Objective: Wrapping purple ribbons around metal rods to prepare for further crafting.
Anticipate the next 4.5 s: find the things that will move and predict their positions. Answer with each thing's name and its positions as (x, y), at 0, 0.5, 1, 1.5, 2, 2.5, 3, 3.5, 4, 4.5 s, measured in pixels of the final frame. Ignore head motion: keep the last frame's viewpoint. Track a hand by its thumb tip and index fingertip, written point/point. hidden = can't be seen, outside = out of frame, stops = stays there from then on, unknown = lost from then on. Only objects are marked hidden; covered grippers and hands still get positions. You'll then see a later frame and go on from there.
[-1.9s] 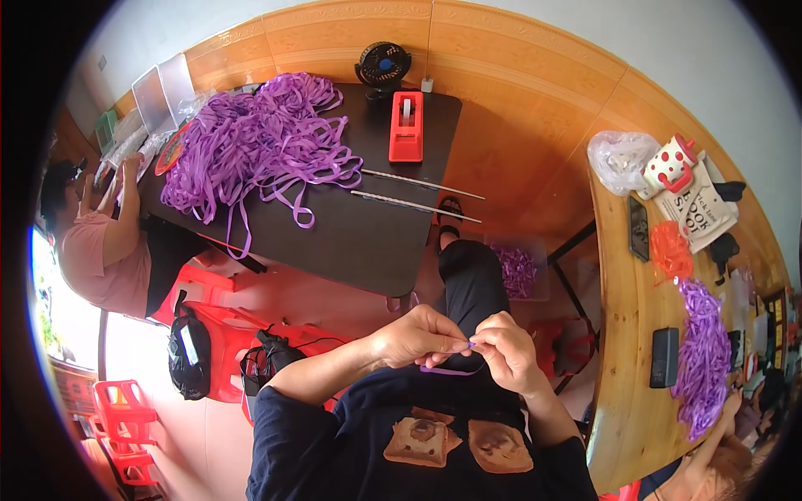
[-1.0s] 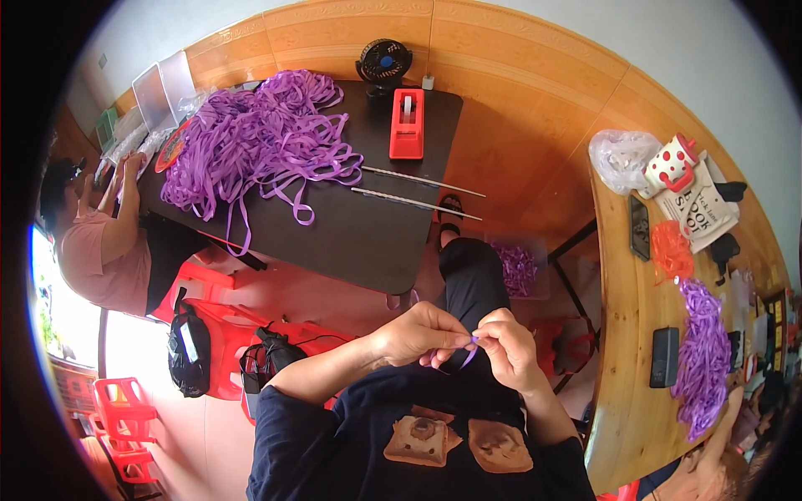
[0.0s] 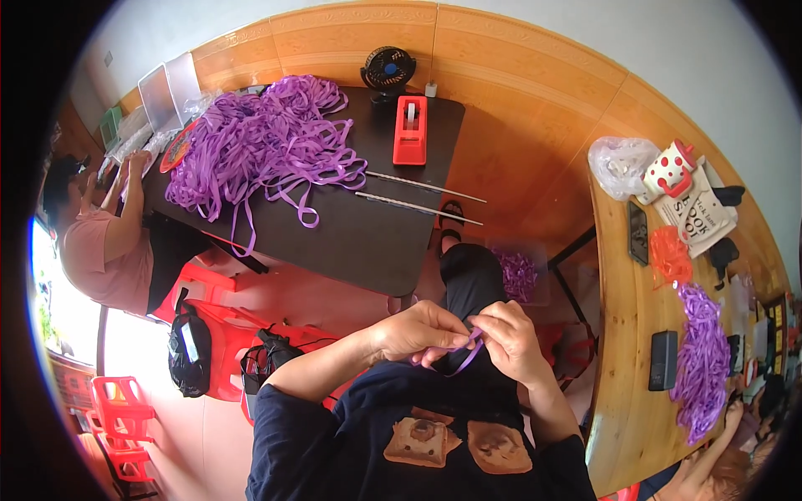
purple ribbon loop: (474, 348) (478, 319) (439, 270) (446, 295) (470, 301) (482, 255) (465, 217) (459, 235) (446, 264) (442, 268)
left hand: (464, 338)/(468, 347) (476, 333)/(492, 334) (431, 202)/(445, 192) (452, 232)/(460, 217) (471, 302)/(482, 292) (480, 279)/(485, 275) (466, 238)/(467, 230) (462, 263)/(465, 257) (437, 334)/(443, 328) (432, 328)/(435, 326)
right hand: (483, 334)/(475, 321) (487, 292)/(481, 287) (445, 345)/(439, 344) (435, 369)/(431, 369) (479, 300)/(487, 274) (498, 237)/(496, 227) (468, 198)/(467, 192) (451, 232)/(451, 228) (428, 318)/(427, 316) (422, 351)/(421, 350)

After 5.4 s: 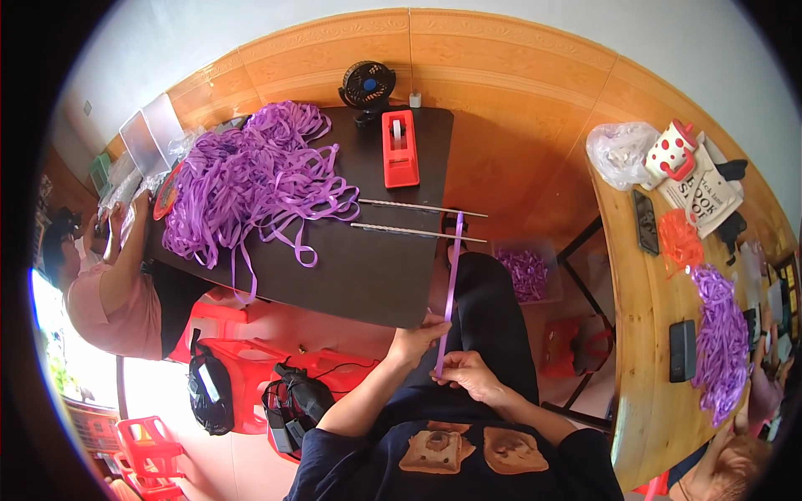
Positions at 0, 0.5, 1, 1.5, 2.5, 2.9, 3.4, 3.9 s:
purple ribbon loop: (452, 286) (455, 280) (457, 283) (459, 283) (462, 271) (473, 199) (465, 228) (462, 244)
left hand: (447, 326)/(445, 323) (451, 329)/(450, 327) (452, 334)/(451, 336) (449, 338)/(451, 334) (443, 325)/(446, 301) (461, 313)/(469, 309) (463, 257)/(460, 244) (462, 258)/(471, 257)
right hand: (435, 372)/(436, 372) (467, 309)/(467, 307) (460, 266)/(455, 271) (460, 268)/(460, 274) (454, 293)/(455, 279) (476, 168)/(474, 174) (455, 208)/(453, 217) (464, 271)/(455, 272)

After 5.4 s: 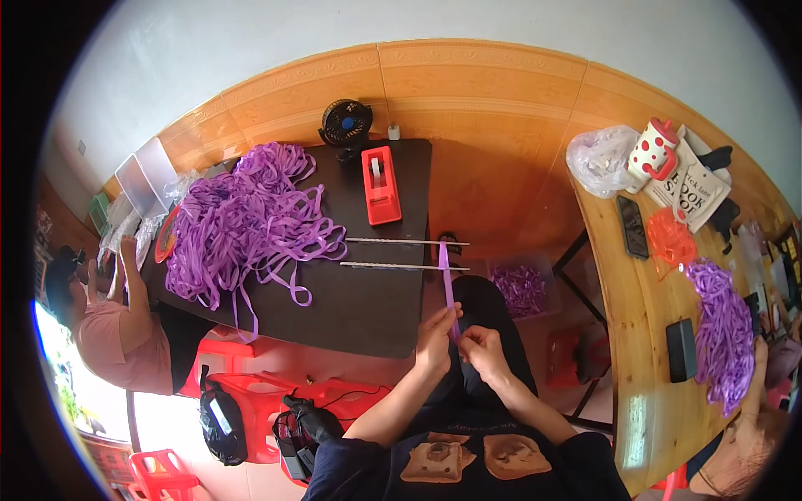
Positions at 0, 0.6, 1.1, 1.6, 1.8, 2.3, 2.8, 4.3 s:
purple ribbon loop: (449, 288) (446, 287) (445, 289) (445, 283) (445, 288) (438, 259) (450, 262) (441, 262)
left hand: (453, 312)/(458, 305) (447, 332)/(454, 330) (445, 336)/(449, 333) (447, 346)/(448, 343) (450, 354)/(451, 351) (465, 316)/(466, 305) (451, 271)/(442, 259) (453, 281)/(450, 273)
right hand: (459, 338)/(458, 344) (454, 343)/(454, 346) (465, 328)/(460, 318) (451, 331)/(446, 320) (446, 326)/(442, 318) (456, 276)/(450, 265) (441, 239)/(442, 242) (441, 288)/(437, 294)

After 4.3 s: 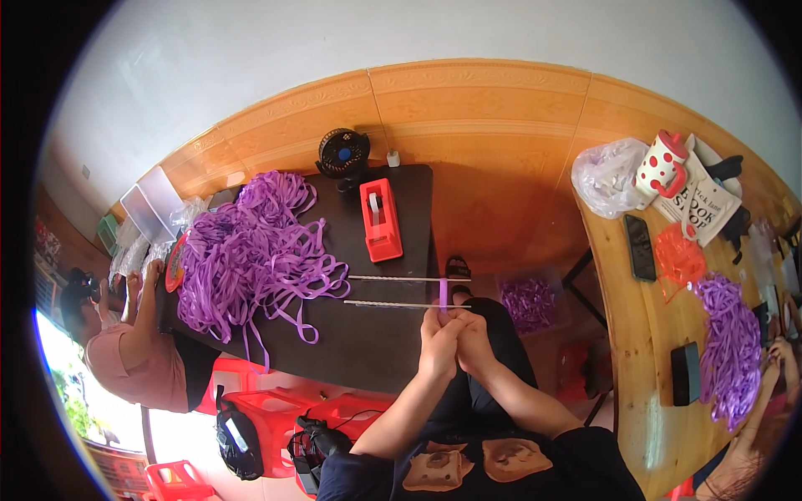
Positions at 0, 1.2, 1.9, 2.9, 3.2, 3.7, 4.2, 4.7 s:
piece of clear tape: hidden (389, 218) (392, 236) (449, 294) (450, 296) (450, 296) hidden hidden
left hand: (456, 315)/(453, 307) (434, 294)/(458, 303) (437, 297)/(465, 293) (426, 301)/(458, 306) (425, 303)/(458, 307) (426, 303)/(459, 306) stops
right hand: (444, 321)/(441, 327) (392, 223)/(396, 232) (393, 245)/(394, 250) (457, 293)/(460, 297) (457, 295)/(461, 298) (454, 294)/(462, 296) (450, 293)/(463, 289) (445, 292)/(463, 287)

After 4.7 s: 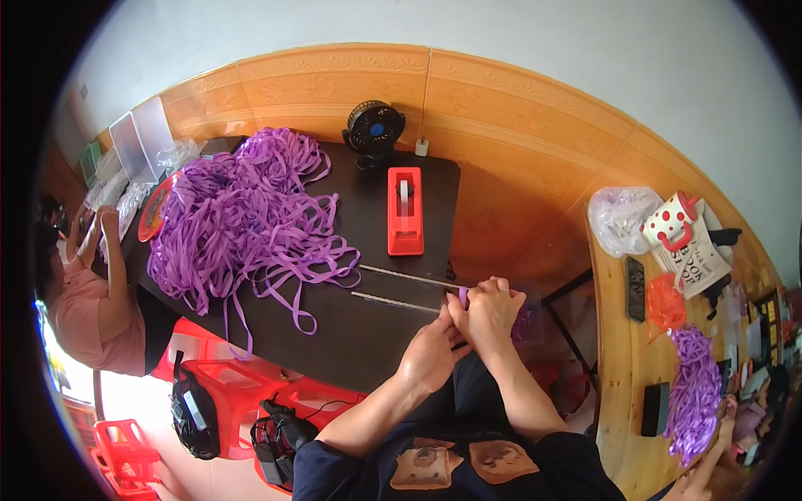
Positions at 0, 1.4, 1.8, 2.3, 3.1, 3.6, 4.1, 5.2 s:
purple ribbon loop: (464, 297) (456, 311) (458, 310) (458, 308) (457, 307) (468, 319) hidden hidden
purple ribbon loop: (297, 311) (297, 311) (297, 311) (297, 311) (297, 311) (297, 311) (291, 302) (492, 361)
left hand: (441, 310)/(470, 311) (434, 315)/(462, 319) (437, 313)/(465, 317) (439, 311)/(467, 315) (435, 310)/(465, 316) (480, 360)/(498, 354) (315, 321)/(308, 310) (422, 403)/(432, 397)
right hand: (455, 299)/(472, 297) (451, 306)/(445, 307) (463, 305)/(455, 291) (479, 283)/(455, 277) (469, 300)/(456, 274) (479, 293)/(464, 272) (547, 297)/(549, 288) (556, 345)/(554, 335)

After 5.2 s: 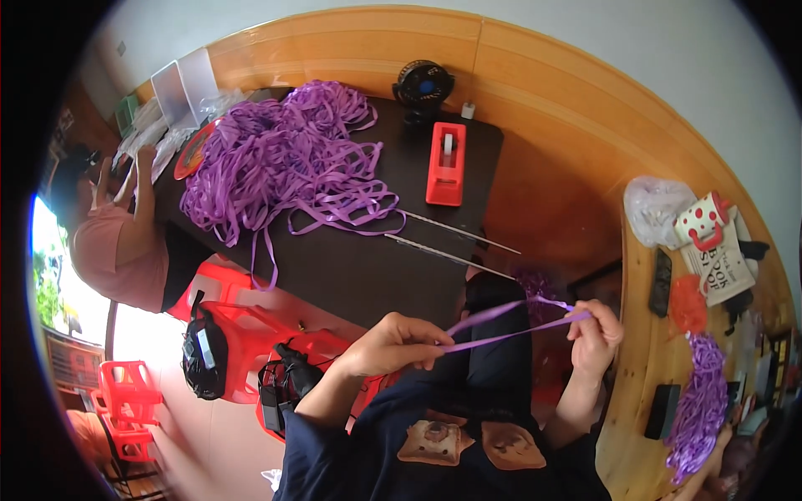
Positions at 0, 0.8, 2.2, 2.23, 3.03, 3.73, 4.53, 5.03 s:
purple ribbon loop: (516, 321) (538, 330) (515, 294) (516, 291) (491, 267) (474, 297) (476, 302) (474, 305)
left hand: (440, 351)/(451, 348) (520, 345)/(523, 346) (511, 308)/(519, 307) (512, 305)/(520, 303) (491, 279)/(499, 273) (454, 353)/(463, 353) (447, 362)/(458, 362) (440, 371)/(453, 370)
right hand: (581, 315)/(581, 305) (575, 317)/(567, 312) (529, 285)/(528, 280) (530, 281)/(529, 275) (494, 253)/(494, 247) (446, 340)/(446, 340) (451, 377)/(451, 378) (451, 375)/(453, 376)

